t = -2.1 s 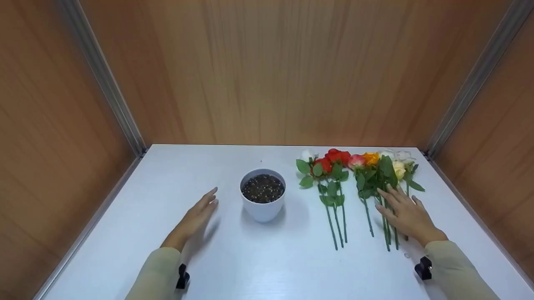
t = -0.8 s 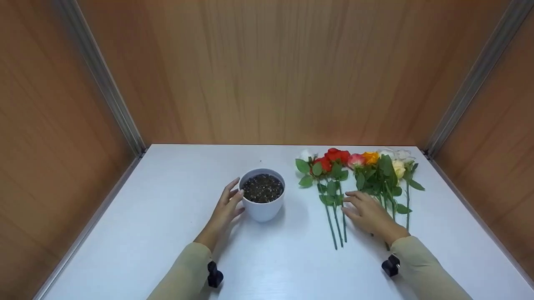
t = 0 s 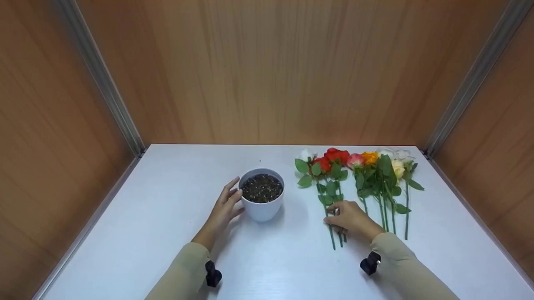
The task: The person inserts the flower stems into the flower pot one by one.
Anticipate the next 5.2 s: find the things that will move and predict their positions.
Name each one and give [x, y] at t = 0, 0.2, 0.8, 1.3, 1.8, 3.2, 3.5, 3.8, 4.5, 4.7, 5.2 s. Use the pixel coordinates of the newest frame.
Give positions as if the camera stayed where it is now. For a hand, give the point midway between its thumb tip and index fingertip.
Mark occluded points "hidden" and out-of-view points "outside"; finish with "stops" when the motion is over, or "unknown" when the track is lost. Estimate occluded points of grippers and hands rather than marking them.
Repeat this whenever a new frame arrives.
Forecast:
white rose: [321, 196] [321, 195] [315, 185] [308, 155] [294, 141] [277, 121] [266, 125] [254, 132] [251, 136] [248, 136] [242, 142]
right hand: [321, 215] [321, 215] [318, 208] [308, 190] [288, 174] [257, 163] [253, 165] [249, 170] [246, 176] stops

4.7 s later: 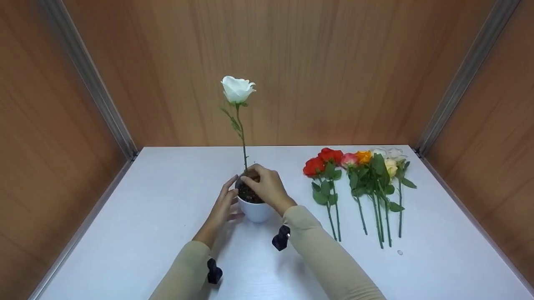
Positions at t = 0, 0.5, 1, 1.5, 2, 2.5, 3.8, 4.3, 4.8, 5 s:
right hand: [239, 176] [239, 176] [240, 178] [238, 179] [237, 178] [241, 176] [302, 192] [319, 208] [324, 223] [324, 223]

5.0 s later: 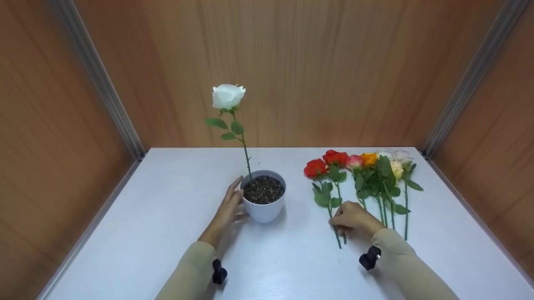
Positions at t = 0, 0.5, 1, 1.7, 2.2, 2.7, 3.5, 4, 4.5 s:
red rose: [326, 199] [322, 196] [310, 180] [288, 157] [274, 142] [281, 132] [267, 138] [257, 147] [261, 144]
right hand: [329, 224] [322, 214] [310, 201] [286, 178] [271, 167] [266, 161] [256, 165] [254, 173] [255, 168]

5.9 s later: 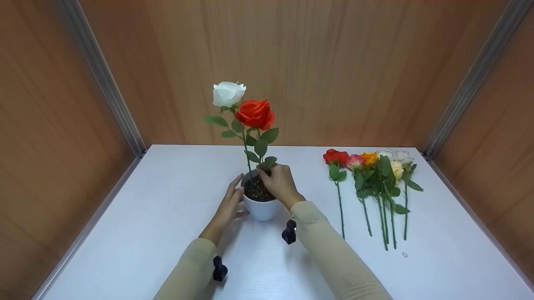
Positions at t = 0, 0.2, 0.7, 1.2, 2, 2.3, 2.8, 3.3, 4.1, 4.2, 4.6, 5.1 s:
right hand: [253, 169] [254, 170] [253, 172] [254, 172] [253, 172] [256, 174] [267, 175] [284, 179] [327, 191] [329, 194] [335, 205] [334, 208]

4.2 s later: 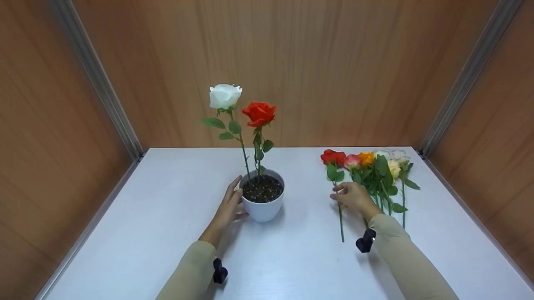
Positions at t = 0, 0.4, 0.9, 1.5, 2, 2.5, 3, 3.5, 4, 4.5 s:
red rose: [337, 190] [337, 190] [334, 190] [331, 179] [322, 166] [313, 150] [309, 137] [310, 128] [303, 128] [281, 127]
right hand: [327, 194] [333, 205] [332, 208] [327, 198] [316, 188] [303, 176] [295, 163] [287, 155] [279, 154] [268, 157]

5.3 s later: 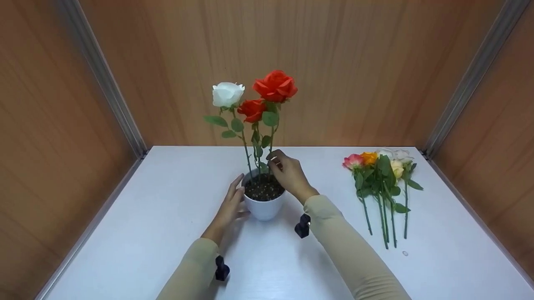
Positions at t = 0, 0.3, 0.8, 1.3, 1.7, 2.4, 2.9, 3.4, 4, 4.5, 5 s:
right hand: [264, 161] [264, 161] [263, 163] [264, 166] [262, 164] [262, 161] [261, 165] [261, 164] [260, 164] [264, 166] [275, 170]

